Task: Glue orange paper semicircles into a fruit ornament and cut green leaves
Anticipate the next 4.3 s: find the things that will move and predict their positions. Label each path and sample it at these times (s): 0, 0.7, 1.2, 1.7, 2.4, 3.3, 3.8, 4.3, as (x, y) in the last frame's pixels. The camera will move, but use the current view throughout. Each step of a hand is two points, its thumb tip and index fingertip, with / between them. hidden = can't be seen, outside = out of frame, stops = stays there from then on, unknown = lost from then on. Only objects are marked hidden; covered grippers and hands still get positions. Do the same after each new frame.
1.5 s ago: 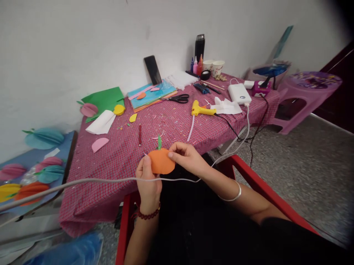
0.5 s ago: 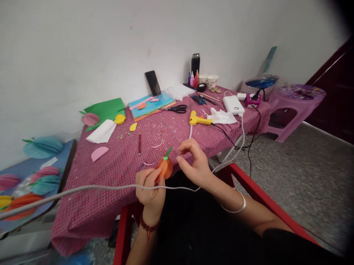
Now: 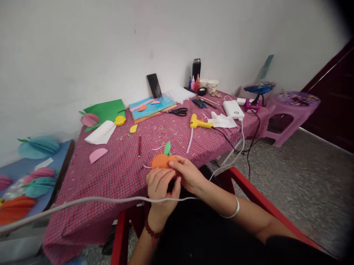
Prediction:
orange paper fruit ornament with green leaf: (164, 160) (168, 165) (169, 164) (169, 163) (169, 167) (171, 164) (153, 152) (176, 156)
left hand: (174, 178)/(175, 175) (159, 174)/(156, 161) (171, 173)/(155, 160) (172, 175)/(165, 166) (169, 175)/(171, 173) (172, 174)/(174, 171) (158, 162)/(161, 158) (176, 173)/(170, 164)
right hand: (168, 163)/(169, 163) (175, 162)/(177, 163) (173, 160)/(175, 162) (172, 160)/(174, 162) (173, 162)/(176, 162) (176, 153)/(179, 161) (167, 162)/(162, 162) (184, 155)/(178, 157)

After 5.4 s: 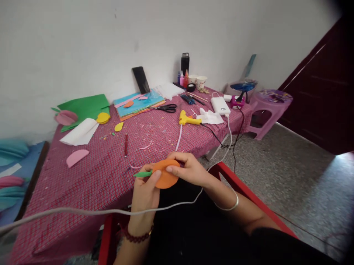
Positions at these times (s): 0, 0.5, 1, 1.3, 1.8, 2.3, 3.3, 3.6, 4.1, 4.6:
orange paper fruit ornament with green leaf: (164, 174) (161, 171) (158, 172) (161, 179) (172, 192) (174, 192) (174, 187) stops
left hand: (160, 170)/(156, 171) (155, 164)/(156, 163) (155, 167)/(154, 166) (163, 179)/(159, 171) (163, 193)/(165, 188) (167, 204)/(167, 196) (167, 201)/(171, 192) (167, 200)/(170, 191) (166, 195)/(167, 190) (172, 202)/(172, 197)
right hand: (165, 168)/(166, 169) (166, 174)/(159, 167) (170, 172)/(159, 171) (173, 174)/(162, 177) (170, 186)/(165, 182) (171, 189)/(168, 186) (169, 189)/(166, 185) (169, 188)/(167, 184) (170, 186)/(167, 183) (167, 183)/(167, 183)

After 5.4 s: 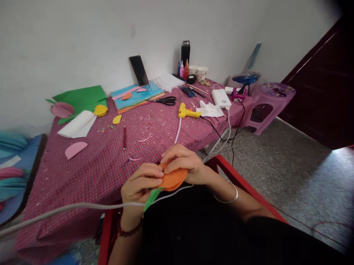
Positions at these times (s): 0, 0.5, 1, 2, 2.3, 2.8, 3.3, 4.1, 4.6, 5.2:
orange paper fruit ornament with green leaf: (171, 178) (162, 189) (157, 159) (166, 166) (161, 162) (156, 163) (158, 167) (160, 161) (162, 165) (164, 164)
left hand: (163, 187)/(163, 184) (150, 194)/(149, 189) (154, 167)/(150, 160) (158, 170)/(159, 163) (156, 168)/(160, 160) (160, 167)/(153, 156) (163, 172)/(150, 153) (155, 167)/(154, 163) (160, 180)/(160, 166) (156, 172)/(158, 173)
right hand: (168, 176)/(165, 174) (170, 180)/(168, 176) (168, 158)/(165, 160) (163, 162)/(163, 160) (164, 163)/(161, 161) (164, 160)/(167, 163) (165, 162)/(166, 166) (164, 166)/(164, 159) (163, 165)/(166, 164) (165, 170)/(166, 167)

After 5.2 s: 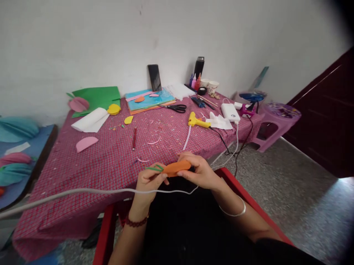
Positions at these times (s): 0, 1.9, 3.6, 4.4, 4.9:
orange paper fruit ornament with green leaf: (175, 169) (155, 171) (156, 173) (162, 177) (155, 175)
yellow hot glue gun: (196, 121) (196, 121) (197, 168) (195, 183) (199, 181)
right hand: (177, 174)/(178, 172) (168, 175)/(158, 171) (204, 185)/(190, 169) (196, 205)/(184, 174) (199, 202)/(188, 173)

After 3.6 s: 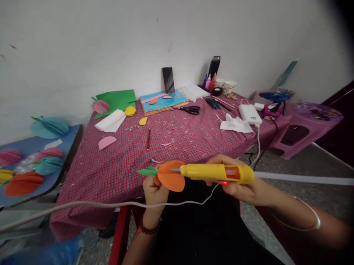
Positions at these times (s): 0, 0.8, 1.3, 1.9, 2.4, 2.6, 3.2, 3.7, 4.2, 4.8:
orange paper fruit ornament with green leaf: (170, 175) (176, 179) (169, 177) (159, 175) (163, 168) (173, 169) (178, 179) (179, 177) (170, 173) (170, 175)
yellow hot glue gun: (216, 174) (216, 187) (221, 187) (217, 184) (221, 182) (216, 184) (211, 184) (210, 178) (218, 157) (194, 167)
left hand: (170, 177)/(168, 180) (175, 184)/(170, 190) unknown
right hand: (225, 194)/(208, 175) (216, 214)/(201, 179) (219, 210)/(205, 178) (216, 203)/(204, 177) (219, 202)/(206, 176) (215, 207)/(201, 177) (209, 205)/(197, 177) (202, 186)/(199, 168) (215, 159)/(208, 170) (192, 173)/(192, 171)

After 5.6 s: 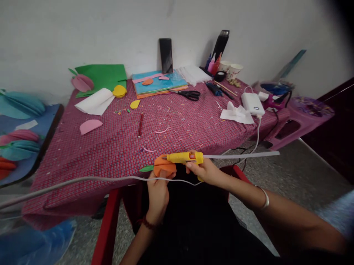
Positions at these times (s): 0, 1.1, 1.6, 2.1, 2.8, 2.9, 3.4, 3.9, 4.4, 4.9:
orange paper fruit ornament with green leaf: (164, 166) (168, 166) (165, 144) (164, 144) (166, 155) (165, 156) (121, 145) (176, 169) (149, 159) (167, 148)
yellow hot glue gun: (187, 158) (195, 157) (203, 117) (215, 117) stops
left hand: (168, 166)/(167, 163) (171, 170)/(170, 168) (171, 147)/(164, 143) (167, 149)/(165, 146) (167, 155)/(165, 152) (171, 156)/(169, 155) (129, 141)/(133, 143) (177, 163)/(177, 169) (151, 154)/(157, 155) unknown
right hand: (185, 164)/(186, 163) (192, 163)/(191, 150) (211, 119)/(204, 111) (164, 157)/(164, 141) (172, 154)/(173, 152) (168, 154)/(168, 152) (255, 101)/(205, 99) (177, 164)/(170, 125) (203, 125)/(208, 133) (180, 146)/(176, 150)

